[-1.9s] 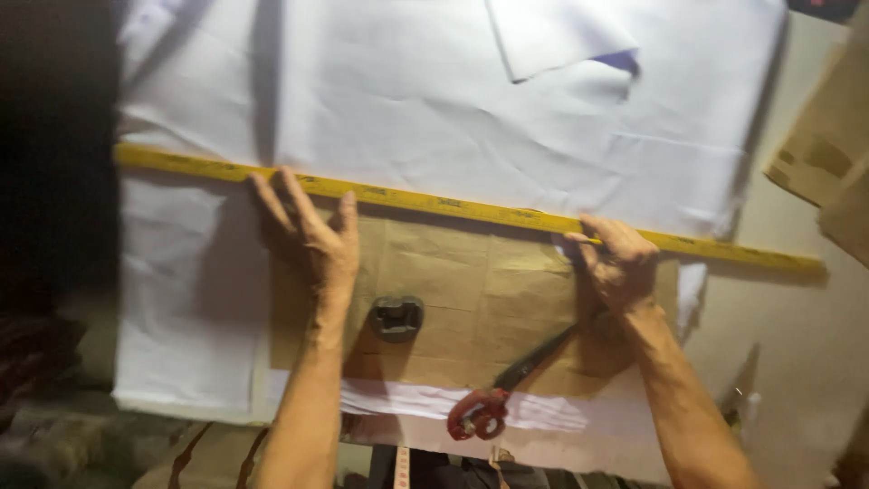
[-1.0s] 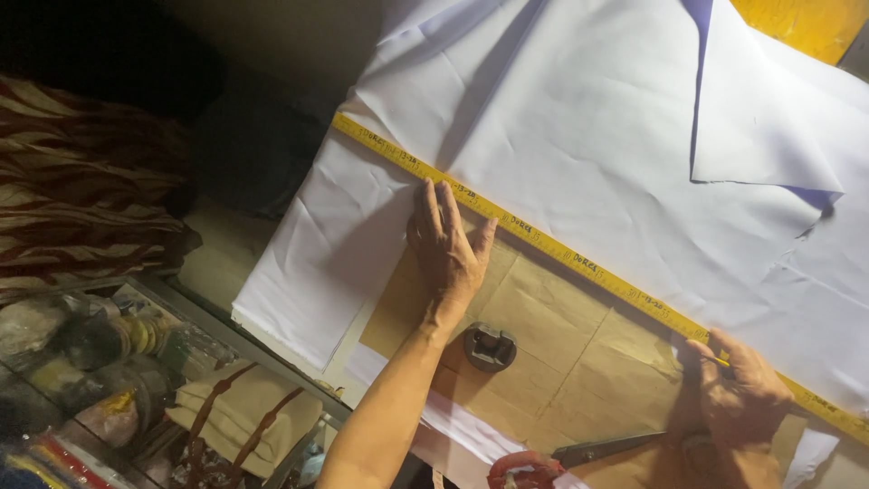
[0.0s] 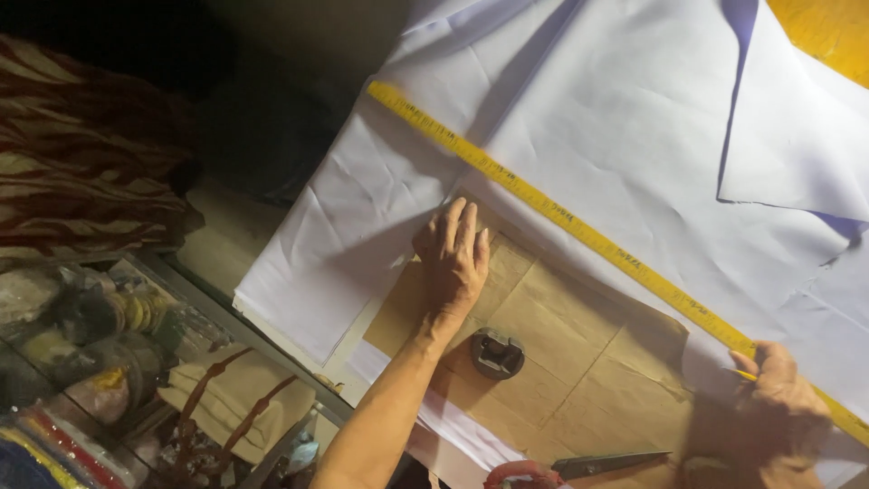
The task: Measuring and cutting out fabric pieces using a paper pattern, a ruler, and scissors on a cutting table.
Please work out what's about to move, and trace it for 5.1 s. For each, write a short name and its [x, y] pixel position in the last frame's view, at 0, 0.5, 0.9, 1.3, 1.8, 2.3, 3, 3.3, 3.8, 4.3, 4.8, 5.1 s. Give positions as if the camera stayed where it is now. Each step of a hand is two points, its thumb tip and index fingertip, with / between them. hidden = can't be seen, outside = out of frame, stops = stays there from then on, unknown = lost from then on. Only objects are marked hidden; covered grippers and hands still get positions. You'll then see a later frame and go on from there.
long yellow ruler: [618, 255] [658, 230] [649, 251] [600, 291] [584, 288] [582, 275] [596, 276] [598, 277] [602, 276] [658, 317] [639, 298] [654, 307]
short yellow pencil: [744, 375] [787, 404] [779, 418] [705, 398] [693, 396] [696, 384] [715, 386] [716, 385] [727, 380] [511, 184] [583, 238] [625, 270]
left hand: [484, 231]/[474, 206] [476, 231]/[475, 219] [475, 233]/[474, 222] [485, 234]/[470, 219] [499, 237]/[491, 210] [503, 236]/[495, 202] [493, 233]/[482, 198] [492, 233]/[485, 196] [527, 223]/[488, 196] [528, 225]/[485, 197] [517, 232]/[487, 202] [524, 238]/[491, 202]
right hand: [745, 351]/[764, 351] [789, 370]/[808, 367] [777, 388]/[793, 379] [685, 365]/[694, 347] [698, 374]/[720, 366] [705, 364]/[725, 359] [712, 361]/[728, 359] [724, 368]/[729, 358] [712, 371]/[740, 354] [513, 206]/[515, 183] [485, 181]/[486, 175] [495, 183]/[491, 180]

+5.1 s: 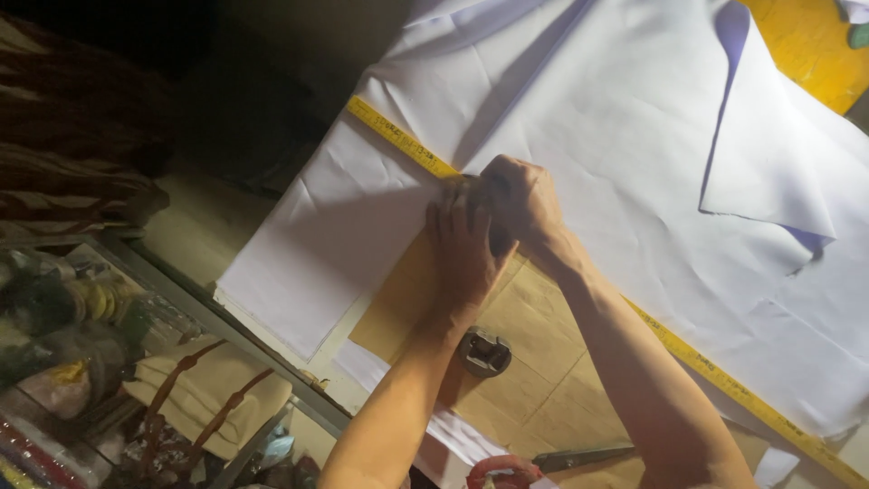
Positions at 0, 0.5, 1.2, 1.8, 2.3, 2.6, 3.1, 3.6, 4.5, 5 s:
long yellow ruler: [635, 310] [590, 281] [636, 281] [802, 283] [814, 429] [864, 451] outside outside stops
short yellow pencil: [608, 274] [667, 324] [749, 363] hidden hidden hidden outside outside stops
left hand: [516, 240]/[486, 203] [526, 230]/[487, 202] [499, 223]/[485, 209] [526, 231]/[504, 219] [513, 228]/[504, 222] [573, 276]/[550, 245] unknown
right hand: [489, 184]/[485, 181] [693, 334]/[684, 332] [745, 371]/[773, 385] outside outside outside outside outside [498, 483]/outside outside/[515, 484]

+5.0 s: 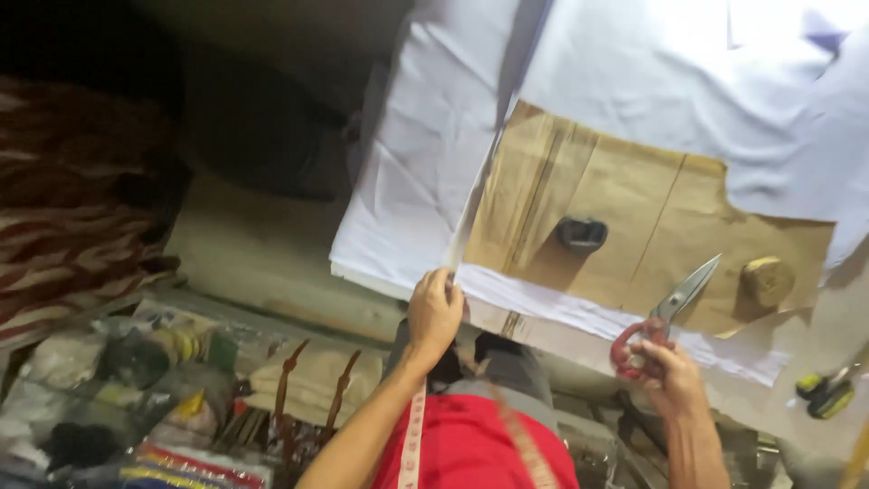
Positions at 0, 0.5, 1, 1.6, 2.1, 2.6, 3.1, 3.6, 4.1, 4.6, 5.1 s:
large red-handled scissors: [661, 318] [668, 330] [787, 407] [817, 377] [799, 358] [792, 354] [792, 354] [788, 353] [787, 354] [788, 348] [795, 343]
left hand: [455, 288]/[454, 277] [474, 271]/[477, 258] [725, 312]/[732, 293] [810, 266]/[816, 242] [797, 268]/[817, 240] [798, 268]/[823, 239] [798, 270]/[823, 239] [801, 269]/[824, 239] stops
right hand: [640, 345]/[643, 337] [650, 336]/[642, 329] [778, 440]/[767, 423] [849, 422]/[797, 397] [801, 391]/[787, 375] [792, 393]/[786, 369] [792, 393]/[782, 376] [784, 392]/[782, 374] [779, 392]/[781, 380] [780, 380]/[781, 368] [787, 375]/[786, 362]

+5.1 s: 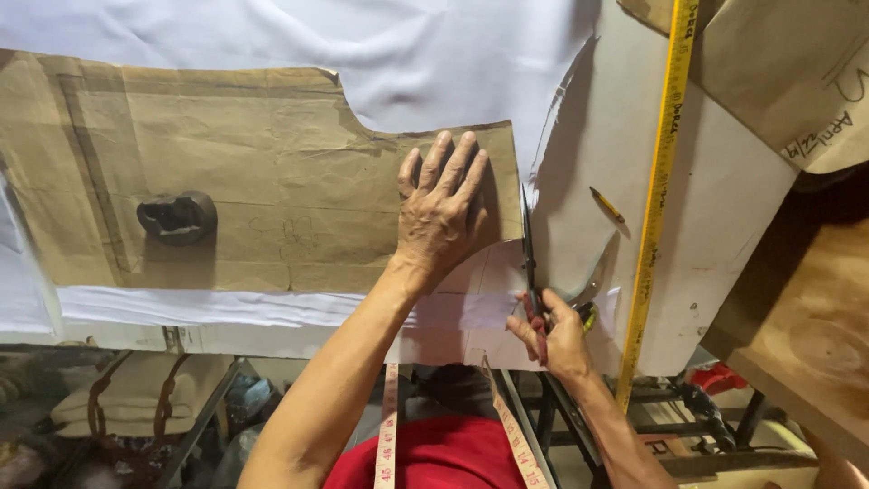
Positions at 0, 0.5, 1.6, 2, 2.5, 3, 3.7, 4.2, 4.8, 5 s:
large red-handled scissors: [530, 276] [528, 270] [527, 251] [529, 253] [526, 240] [529, 241] [528, 232] [524, 226] [524, 206] [522, 199]
right hand: [506, 321]/[516, 302] [502, 315]/[513, 297] [504, 297]/[511, 279] [508, 300]/[515, 282] [504, 285]/[512, 274] [509, 286]/[518, 275] [503, 276]/[520, 270] [498, 264]/[519, 259] [495, 248]/[515, 246] [498, 239]/[516, 236]

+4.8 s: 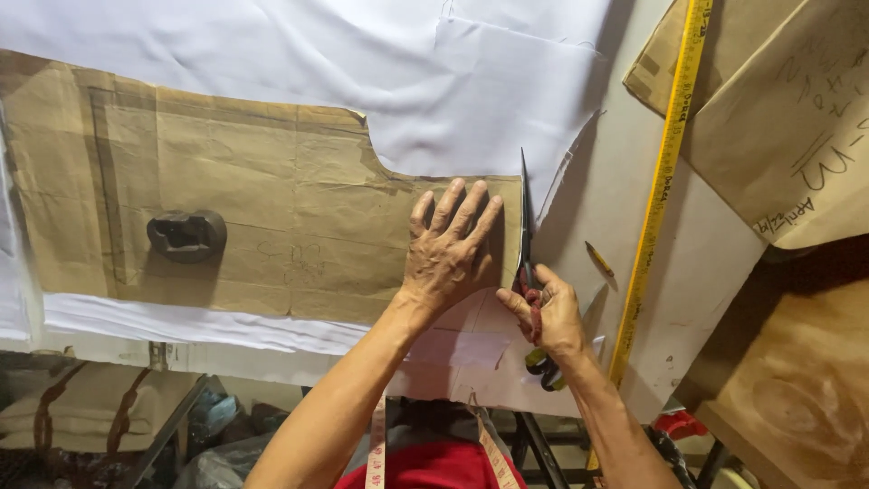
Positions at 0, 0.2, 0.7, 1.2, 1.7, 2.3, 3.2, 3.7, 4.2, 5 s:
large red-handled scissors: [525, 255] [526, 249] [538, 236] [597, 190] [592, 174] [591, 176] [586, 186] [572, 186] [556, 185] [535, 190]
left hand: [486, 243]/[501, 199] [485, 244]/[501, 199] [486, 248]/[500, 200] [480, 234]/[491, 200] [472, 229]/[488, 199] [466, 235]/[489, 204] [478, 231]/[484, 201] [389, 214]/[365, 179] [395, 216]/[361, 171] [395, 215]/[360, 168]
right hand: [495, 292]/[514, 291] [500, 285]/[517, 283] [528, 286]/[531, 274] [631, 234]/[603, 188] [631, 211]/[598, 171] [635, 217]/[602, 183] [624, 225]/[596, 193] [610, 215]/[581, 186] [580, 226]/[553, 196] [560, 230]/[523, 188]

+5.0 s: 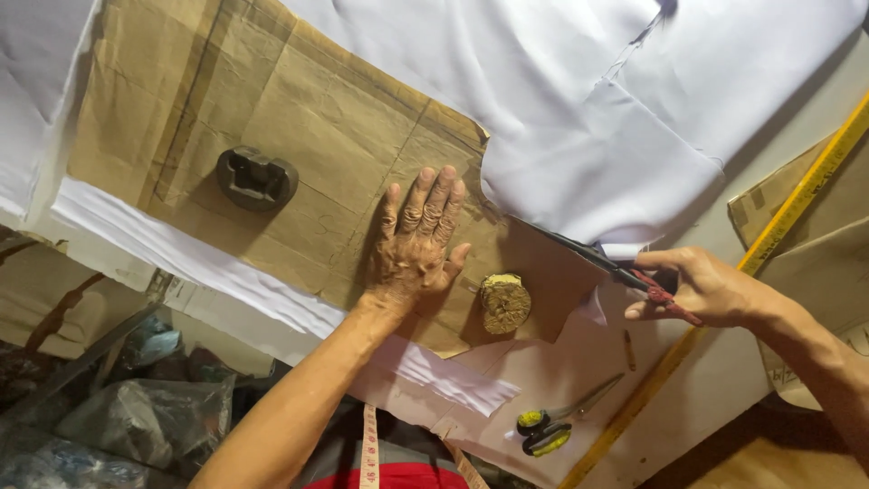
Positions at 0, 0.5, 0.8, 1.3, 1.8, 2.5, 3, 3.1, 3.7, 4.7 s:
large red-handled scissors: [614, 270] [596, 267] [589, 269] [582, 269] [570, 270] [552, 267] [541, 280] [540, 282] [513, 287] [483, 272]
left hand: [469, 240]/[462, 183] [469, 237]/[462, 182] [469, 239]/[462, 182] [466, 232]/[462, 183] [461, 181]/[486, 139] [456, 176]/[486, 135] [457, 178]/[491, 137] stops
right hand: [627, 319]/[599, 262] [609, 318]/[589, 265] [600, 316]/[594, 260] [589, 319]/[585, 278] [572, 318]/[571, 289] [556, 329]/[557, 287] [529, 340]/[532, 304] [526, 343]/[534, 310] [482, 343]/[505, 324] [429, 311]/[457, 308]

